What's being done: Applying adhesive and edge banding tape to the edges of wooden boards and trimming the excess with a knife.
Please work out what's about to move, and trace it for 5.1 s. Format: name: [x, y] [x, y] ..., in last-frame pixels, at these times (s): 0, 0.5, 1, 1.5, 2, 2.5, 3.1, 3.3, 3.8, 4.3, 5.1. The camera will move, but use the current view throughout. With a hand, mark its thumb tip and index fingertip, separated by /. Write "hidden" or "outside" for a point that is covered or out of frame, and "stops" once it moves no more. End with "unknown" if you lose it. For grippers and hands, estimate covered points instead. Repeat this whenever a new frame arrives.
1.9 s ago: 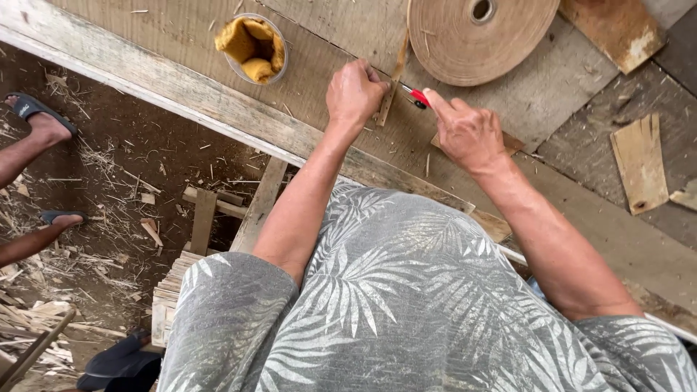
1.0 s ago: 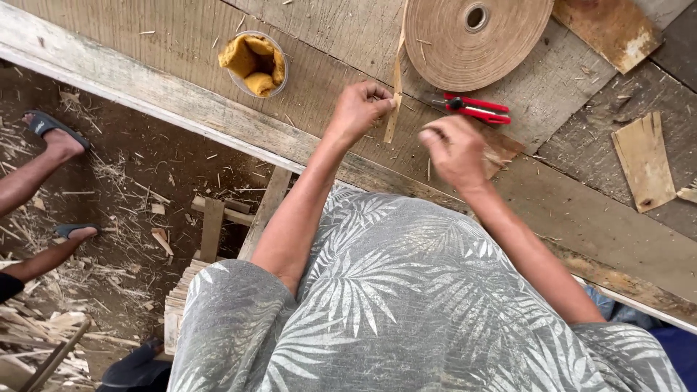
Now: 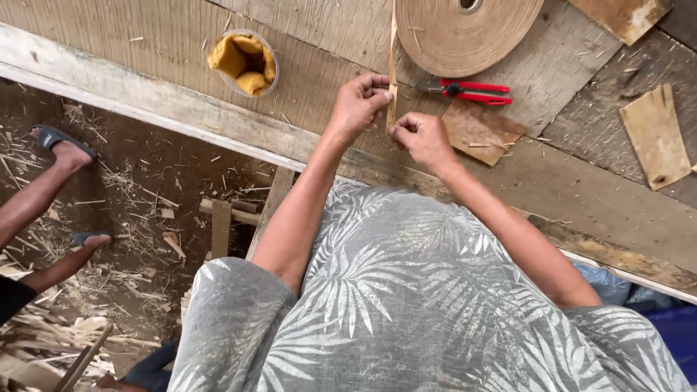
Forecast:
plastic cup with yellow sponge: [244, 63] [244, 63] [244, 63] [244, 63] [244, 63] [244, 63] [230, 49] [226, 48] [237, 43] [247, 58] [292, 108]
short strip of brown tape: [391, 113] [390, 112] [434, 125] [420, 186] [427, 190] [240, 106] hidden hidden hidden [244, 9] [509, 235]
left hand: [390, 94]/[389, 81] [395, 73]/[394, 84] [397, 117]/[379, 91] [419, 186]/[424, 177] [415, 201]/[430, 197] [232, 133]/[227, 107] [237, 65]/[228, 12] [232, 70]/[228, 14] [240, 59]/[242, 18] [240, 62]/[239, 25] [450, 214]/[466, 204]
right hand: [392, 130]/[390, 131] [386, 135]/[392, 141] [421, 147]/[420, 148] [418, 199]/[420, 192] [427, 191]/[425, 190] [260, 104]/[263, 101] [261, 51]/[263, 49] [253, 54]/[254, 55] [253, 46]/[251, 51] [264, 20]/[271, 26] [513, 253]/[518, 255]

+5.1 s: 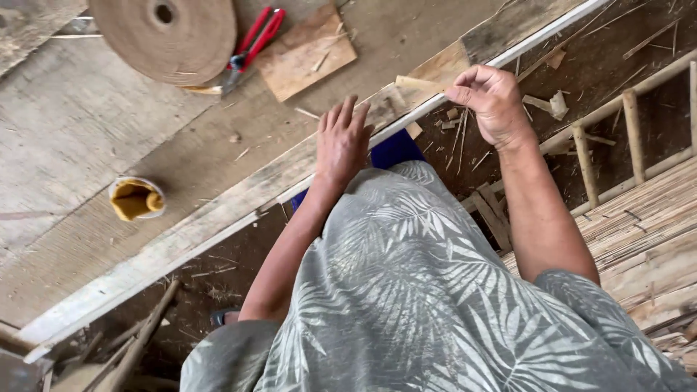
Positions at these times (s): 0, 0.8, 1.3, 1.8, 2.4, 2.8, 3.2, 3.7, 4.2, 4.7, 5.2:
short strip of brown tape: [419, 84] [443, 78] [437, 82] [420, 67] [419, 78] [414, 78] [418, 75] [420, 66] [420, 68] [417, 69] [412, 70]
left hand: [370, 127]/[367, 105] [401, 110]/[391, 85] [400, 106]/[392, 81] [396, 89]/[390, 70] [398, 87]/[391, 68] [397, 93]/[391, 67] [396, 87]/[390, 66] [399, 92]/[391, 66] [399, 95]/[392, 68] [412, 82]/[393, 66] [425, 80]/[389, 63]
right hand: [447, 93]/[453, 89] [467, 72]/[469, 66] [461, 61]/[459, 60] [424, 53]/[425, 49] [417, 60]/[420, 57] [412, 63]/[415, 61] [421, 60]/[424, 55] [419, 50]/[422, 50] [422, 49]/[425, 45] [417, 52]/[421, 51] [412, 55]/[419, 54]

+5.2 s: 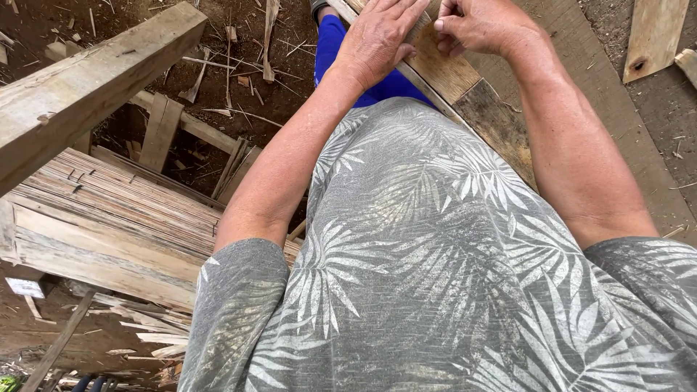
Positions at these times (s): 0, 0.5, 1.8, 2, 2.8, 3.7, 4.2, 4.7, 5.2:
short strip of brown tape: [423, 33] [422, 30] [412, 34] [414, 32] [401, 44] [405, 39] [403, 34] stops
left hand: [413, 55]/outside [403, 55]/outside [396, 49]/[401, 4] [398, 52]/[402, 2] [397, 50]/[402, 4] [395, 50]/[403, 4] [391, 52]/[403, 2] [386, 44]/[406, 3] [399, 21]/[412, 1]
right hand: [438, 25]/[442, 32] [439, 21]/[442, 37] [429, 21]/[452, 10] [428, 24]/[432, 27] [410, 30]/[415, 32] [413, 24]/[424, 24] [420, 30]/[437, 7] [401, 53]/[427, 16] [390, 61]/[419, 24]

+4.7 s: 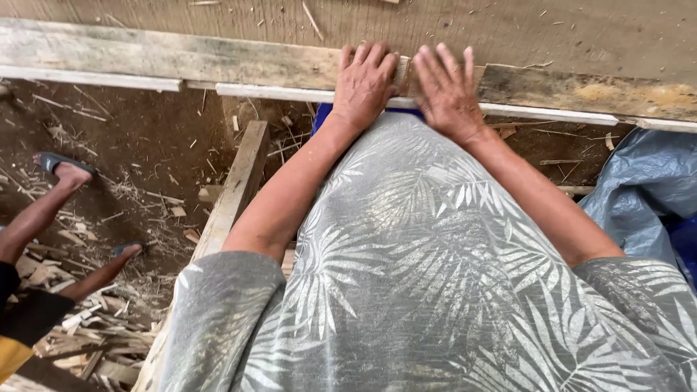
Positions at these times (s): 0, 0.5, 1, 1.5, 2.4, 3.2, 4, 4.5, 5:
left hand: [397, 90]/[395, 57] [396, 75]/[398, 53] [408, 90]/[390, 59] [409, 78]/[413, 72] [436, 88]/[460, 69] outside outside outside outside
right hand: [410, 97]/[416, 55] [406, 103]/[410, 73] [399, 78]/[442, 29] [481, 90]/[513, 57] [485, 83]/[499, 59] [445, 15]/outside outside outside outside

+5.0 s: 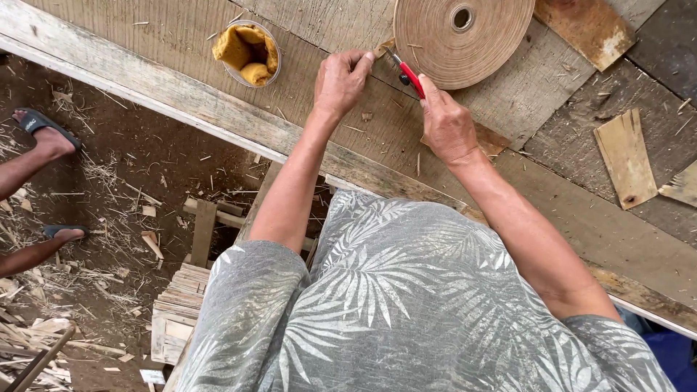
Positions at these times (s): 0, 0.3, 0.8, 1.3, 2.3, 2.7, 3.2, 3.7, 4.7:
red utility knife: [409, 76] [409, 76] [405, 74] [404, 72] [417, 87] [420, 86] [418, 95] stops
plastic cup with yellow sponge: [247, 53] [247, 53] [247, 53] [247, 53] [247, 53] [247, 53] [247, 53] [247, 53] [245, 38]
short strip of brown tape: [380, 50] [370, 59] [383, 46] [383, 47] [384, 51] [380, 46] [375, 86] [413, 126] [440, 172]
left hand: [373, 53]/[374, 69] [353, 40]/[354, 40] [369, 45]/[366, 42] [362, 46]/[365, 42] [373, 49]/[375, 41] [371, 54]/[373, 50] [378, 78]/[379, 59] [405, 115]/[409, 96] [237, 67]/[235, 61]
right hand: [426, 101]/[425, 74] [424, 99]/[424, 74] [419, 101]/[421, 74] [421, 102]/[421, 75] [431, 112]/[432, 85] [433, 111]/[436, 82] [424, 123]/[436, 91] [425, 134]/[422, 133] [459, 183]/[455, 181]

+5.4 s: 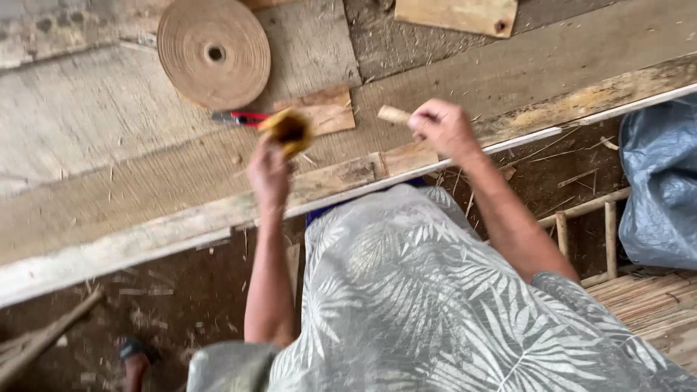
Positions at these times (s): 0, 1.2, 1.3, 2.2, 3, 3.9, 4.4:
plastic cup with yellow sponge: [286, 131] [419, 95] [416, 96] [421, 96] [421, 92] stops
short strip of brown tape: [395, 115] hidden hidden hidden hidden [493, 82] [468, 127]
left hand: [280, 144]/[272, 129] [422, 106]/[411, 80] [419, 107]/[409, 82] [424, 98]/[416, 84] [429, 97]/[415, 79] [407, 110]/[397, 92] [440, 151]/[439, 130]
right hand: [415, 122]/[412, 120] [435, 97]/[431, 100] [436, 97]/[434, 102] [438, 93]/[436, 98] [431, 90]/[435, 90] [510, 83]/[513, 78] [483, 126]/[486, 122]

